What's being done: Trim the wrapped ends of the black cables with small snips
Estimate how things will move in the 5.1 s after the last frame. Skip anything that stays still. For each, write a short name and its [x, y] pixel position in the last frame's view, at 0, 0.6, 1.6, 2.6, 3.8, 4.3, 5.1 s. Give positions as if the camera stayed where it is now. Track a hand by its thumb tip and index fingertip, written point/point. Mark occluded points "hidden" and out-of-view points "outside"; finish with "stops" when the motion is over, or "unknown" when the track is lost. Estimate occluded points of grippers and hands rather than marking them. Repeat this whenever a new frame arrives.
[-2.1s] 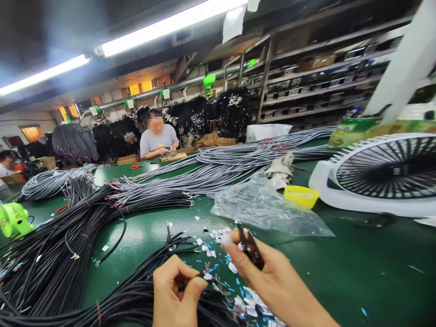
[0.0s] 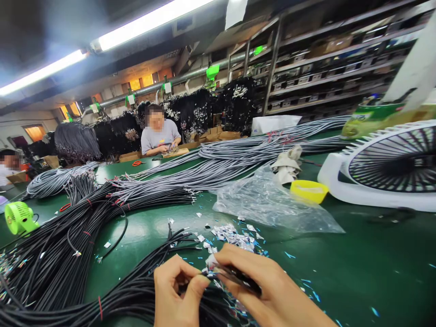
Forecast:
small black snips: [242, 278] [256, 274] [246, 270] hidden [244, 283] [221, 263] [248, 281]
black cable: [199, 275] [198, 277] [198, 279] [199, 278] [197, 276] [202, 284] [196, 274]
left hand: [205, 271]/[202, 288] [194, 267]/[201, 289] [195, 267]/[201, 289] [197, 268]/[201, 291] [198, 272]/[201, 286] [206, 281]/[208, 293] [194, 270]/[198, 284]
right hand: [221, 266]/[220, 285] [217, 256]/[218, 272] [211, 259]/[225, 286] unknown

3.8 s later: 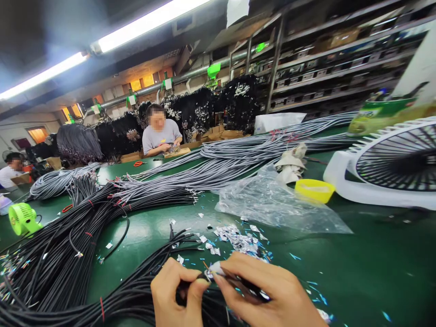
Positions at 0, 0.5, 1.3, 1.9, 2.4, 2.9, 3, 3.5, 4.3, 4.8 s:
small black snips: [247, 285] [223, 265] [251, 283] [251, 282] [250, 278] [237, 263] [238, 263] [244, 262] [283, 259] [283, 268]
black cable: [199, 278] [204, 286] [197, 276] [197, 278] [198, 280] [201, 282] [199, 279] [199, 275] hidden hidden
left hand: [199, 274]/[203, 288] [208, 283]/[210, 295] [195, 272]/[200, 286] [191, 272]/[199, 287] [195, 274]/[202, 286] [201, 277]/[204, 290] [198, 275]/[202, 290] [201, 272]/[202, 288] [213, 263]/[215, 277] [160, 245]/[163, 249]
right hand: [221, 272]/[219, 287] [215, 278]/[220, 282] [215, 268]/[232, 300] [214, 269]/[239, 302] [214, 270]/[214, 273] [207, 265]/[205, 263] [208, 266]/[201, 255] [208, 264]/[203, 254] [251, 241]/[228, 232] [260, 252]/[229, 239]

